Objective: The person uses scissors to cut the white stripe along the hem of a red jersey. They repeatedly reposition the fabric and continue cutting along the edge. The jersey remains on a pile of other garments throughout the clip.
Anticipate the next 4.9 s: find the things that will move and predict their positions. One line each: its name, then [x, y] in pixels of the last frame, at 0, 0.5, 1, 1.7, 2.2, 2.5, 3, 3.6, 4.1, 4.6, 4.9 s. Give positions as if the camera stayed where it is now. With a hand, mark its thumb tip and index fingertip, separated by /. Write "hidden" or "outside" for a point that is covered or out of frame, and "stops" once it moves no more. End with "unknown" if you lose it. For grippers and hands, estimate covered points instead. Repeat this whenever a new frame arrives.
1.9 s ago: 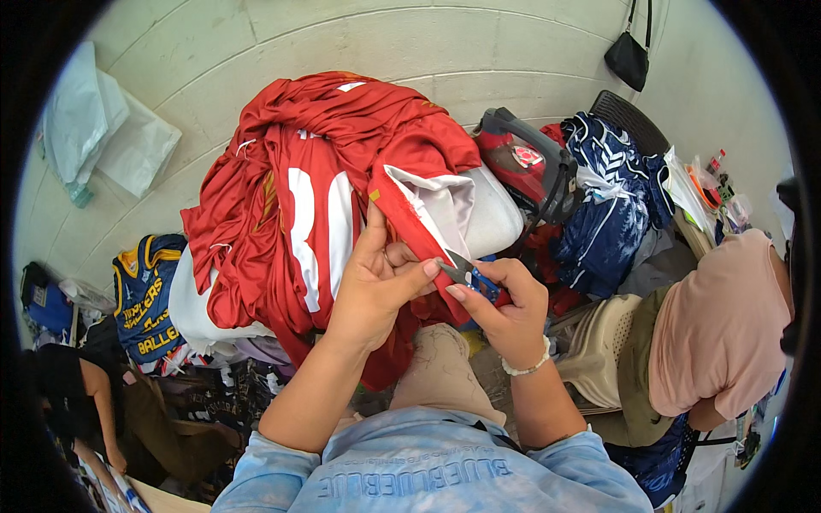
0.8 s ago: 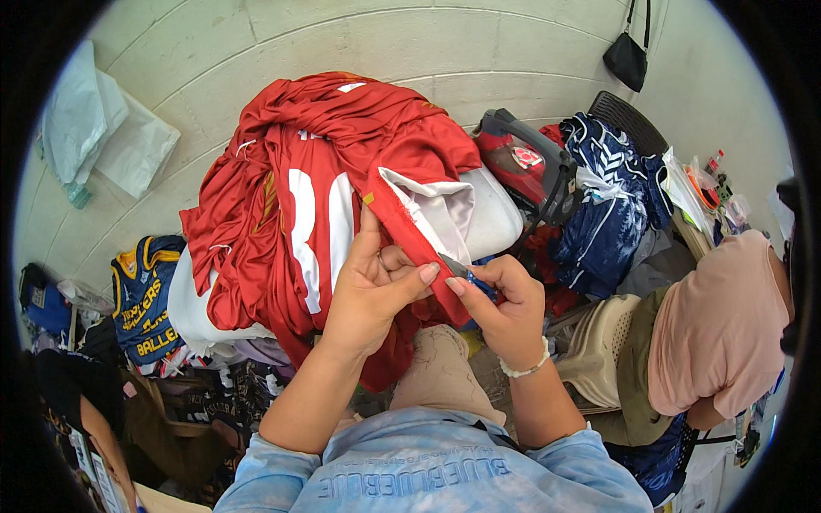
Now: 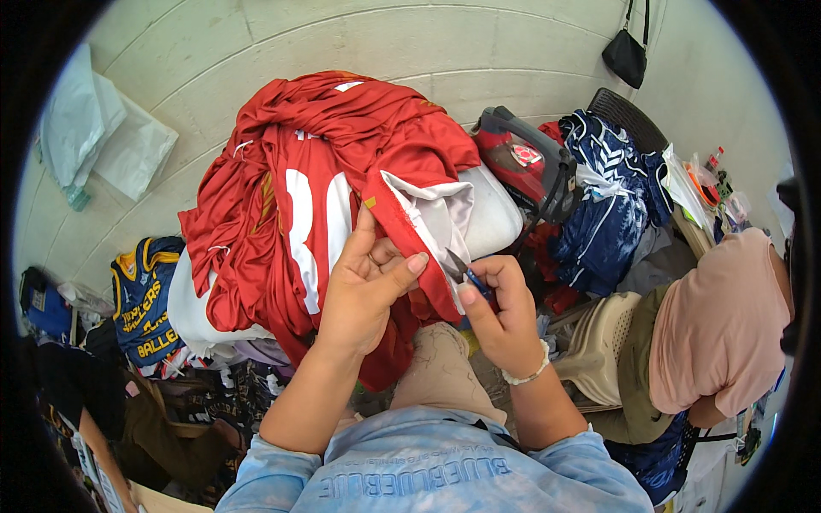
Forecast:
left hand: [419, 260]/[382, 195] [419, 259]/[382, 196] [422, 266]/[385, 201] [425, 267]/[383, 200] [427, 260]/[384, 199] [419, 252]/[390, 197] [427, 264]/[401, 204] [431, 267]/[402, 205] [433, 269]/[393, 203] stops
right hand: [452, 291]/[471, 265] [441, 301]/[463, 279] [449, 290]/[468, 277] [446, 296]/[466, 277] [445, 292]/[459, 286] [461, 292]/[476, 279] [447, 294]/[471, 275] [454, 287]/[474, 279] [466, 283]/[477, 270] [453, 301]/[479, 279] [454, 289]/[479, 274]

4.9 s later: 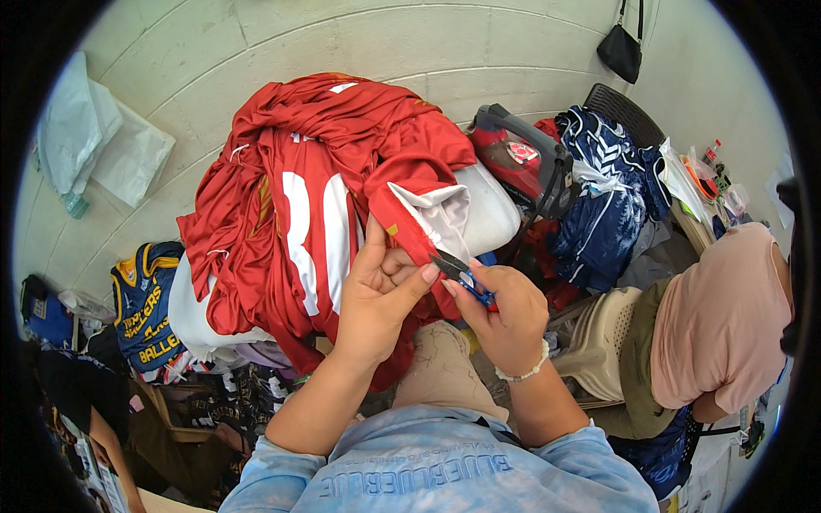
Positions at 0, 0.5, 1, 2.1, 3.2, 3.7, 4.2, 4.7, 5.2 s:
blue-handled thread snips: [466, 280] [476, 277] [475, 278] [523, 262] [492, 294] [547, 185] [601, 17] outside [444, 195]
red jersey with gold trim: [419, 221] [419, 221] [418, 222] [424, 233] [448, 265] [498, 278] [512, 159] [411, 134] [411, 134]
left hand: [433, 271]/[389, 204] [431, 269]/[386, 202] [433, 273]/[392, 205] [391, 278]/[389, 269] [455, 391]/[487, 374] [362, 381]/[368, 358] [279, 398]/[278, 384] [263, 404]/[261, 395] [272, 401]/[273, 390]
right hand: [452, 287]/[476, 272] [459, 290]/[483, 267] [456, 290]/[478, 271] [498, 274]/[505, 249] [464, 300]/[485, 280] [543, 283]/[502, 230] [577, 36]/[548, 20] outside [431, 201]/[420, 194]

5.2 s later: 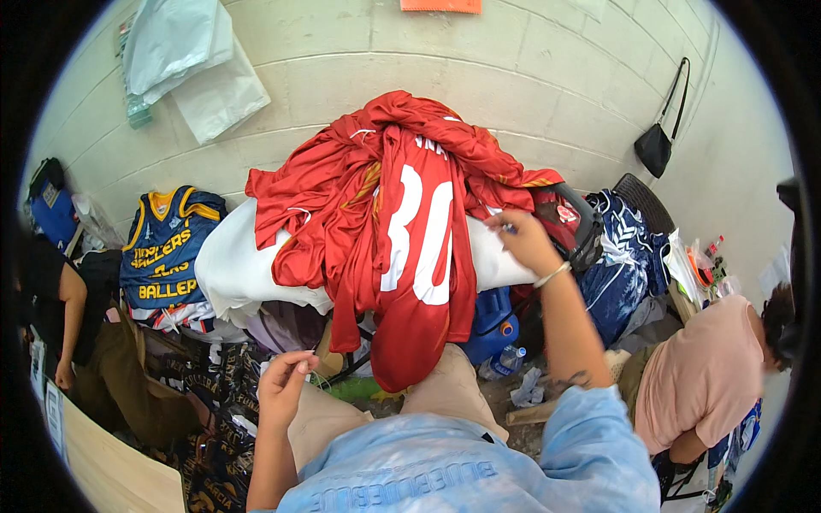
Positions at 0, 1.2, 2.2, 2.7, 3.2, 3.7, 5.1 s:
blue-handled thread snips: [508, 228] [550, 296] [473, 327] [487, 300] [499, 315] [513, 293] [490, 309]
left hand: [305, 365]/[309, 356] [478, 336]/[465, 293] [429, 320]/[428, 312] [409, 310]/[409, 301] [447, 313]/[450, 314] [446, 321]/[444, 323] [431, 287]/[402, 236]
right hand: [497, 231]/[489, 223] [512, 300]/[510, 259] [444, 322]/[447, 317] [467, 297]/[465, 301] [474, 312]/[481, 297] [489, 302]/[497, 282] [475, 321]/[489, 289]

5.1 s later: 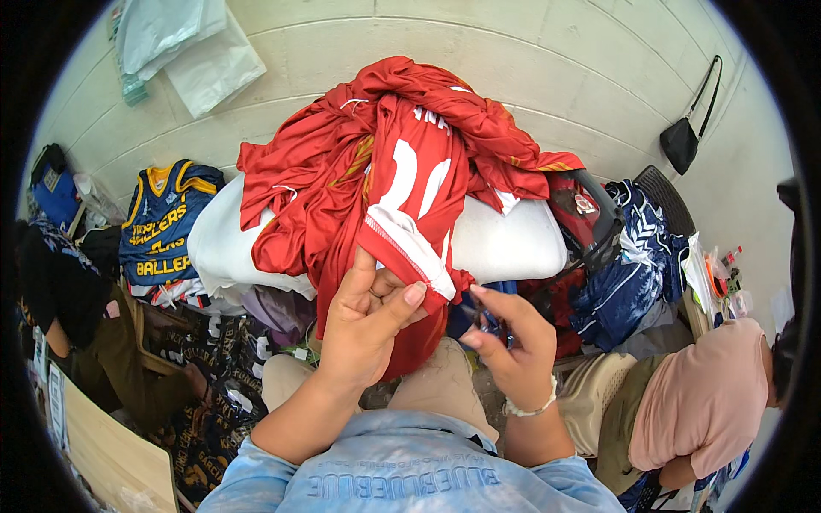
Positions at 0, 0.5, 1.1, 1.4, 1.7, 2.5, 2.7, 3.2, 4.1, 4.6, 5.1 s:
blue-handled thread snips: [485, 317] [478, 326] [477, 331] [475, 331] [478, 331] [480, 322] [473, 321] [485, 315] [512, 309] [485, 314] [477, 324]
left hand: [415, 290]/[386, 225] [429, 314]/[398, 235] [435, 323]/[404, 239] [436, 322]/[401, 238] [438, 324]/[404, 238] [407, 304]/[367, 228] [408, 312]/[375, 231] [408, 311]/[370, 235] [397, 304]/[377, 231] [410, 314]/[405, 253] [399, 286]/[412, 256]
right hand: [466, 329]/[486, 293] [451, 340]/[481, 310] [453, 342]/[481, 314] [451, 345]/[482, 317] [455, 345]/[483, 322] [455, 334]/[487, 304] [449, 331]/[481, 306] [456, 327]/[488, 307] [483, 323]/[515, 296] [455, 315]/[468, 287] [459, 326]/[460, 304]

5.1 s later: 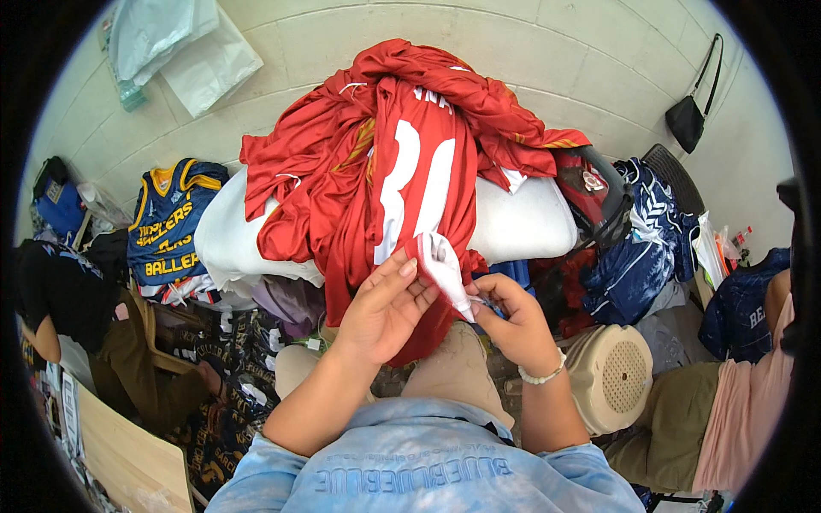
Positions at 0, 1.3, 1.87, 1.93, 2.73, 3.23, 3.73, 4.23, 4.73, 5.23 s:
blue-handled thread snips: [488, 304] [470, 305] [496, 316] [494, 311] [480, 307] [483, 304] [494, 312] [486, 318] [484, 309] [483, 300]
left hand: [407, 268]/[419, 236] [434, 293]/[410, 228] [439, 285]/[417, 224] [438, 285]/[415, 224] [445, 296]/[421, 224] [445, 299]/[423, 230] [433, 272]/[404, 212] [438, 278]/[407, 209] [442, 285]/[413, 216] [442, 289]/[416, 220]
right hand: [469, 307]/[469, 285] [452, 320]/[478, 301] [462, 320]/[482, 300] [466, 321]/[488, 299] [456, 326]/[483, 301] [461, 318]/[486, 300] [466, 311]/[481, 301] [468, 329]/[492, 300] [463, 322]/[487, 294] [458, 310]/[483, 287]

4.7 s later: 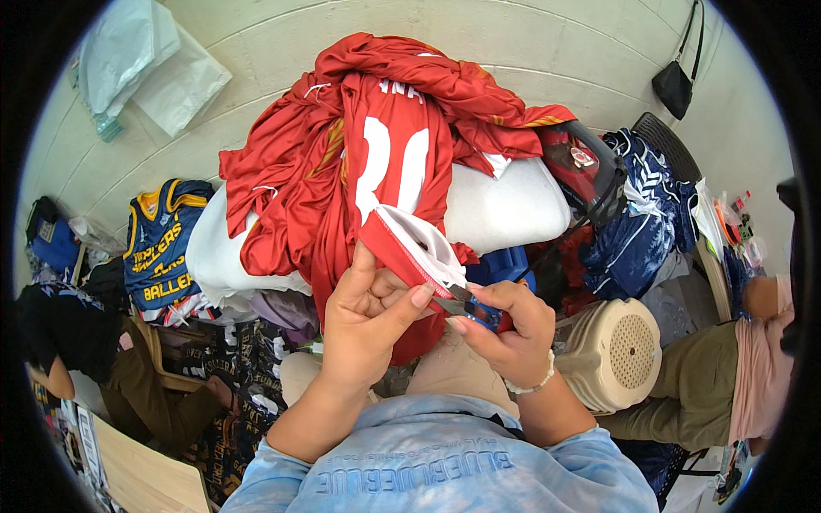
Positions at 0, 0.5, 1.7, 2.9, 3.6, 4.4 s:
blue-handled thread snips: [471, 308] [469, 299] [491, 267] [470, 295] [481, 288] [477, 312]
left hand: [423, 288]/[387, 218] [423, 292]/[390, 221] [412, 268]/[390, 206] [427, 288]/[398, 216] [435, 291]/[392, 214] [419, 277]/[376, 206]
right hand: [451, 323]/[473, 292] [444, 311]/[467, 285] [478, 290]/[489, 271] [446, 311]/[470, 283] [461, 310]/[472, 279] [457, 327]/[478, 297]

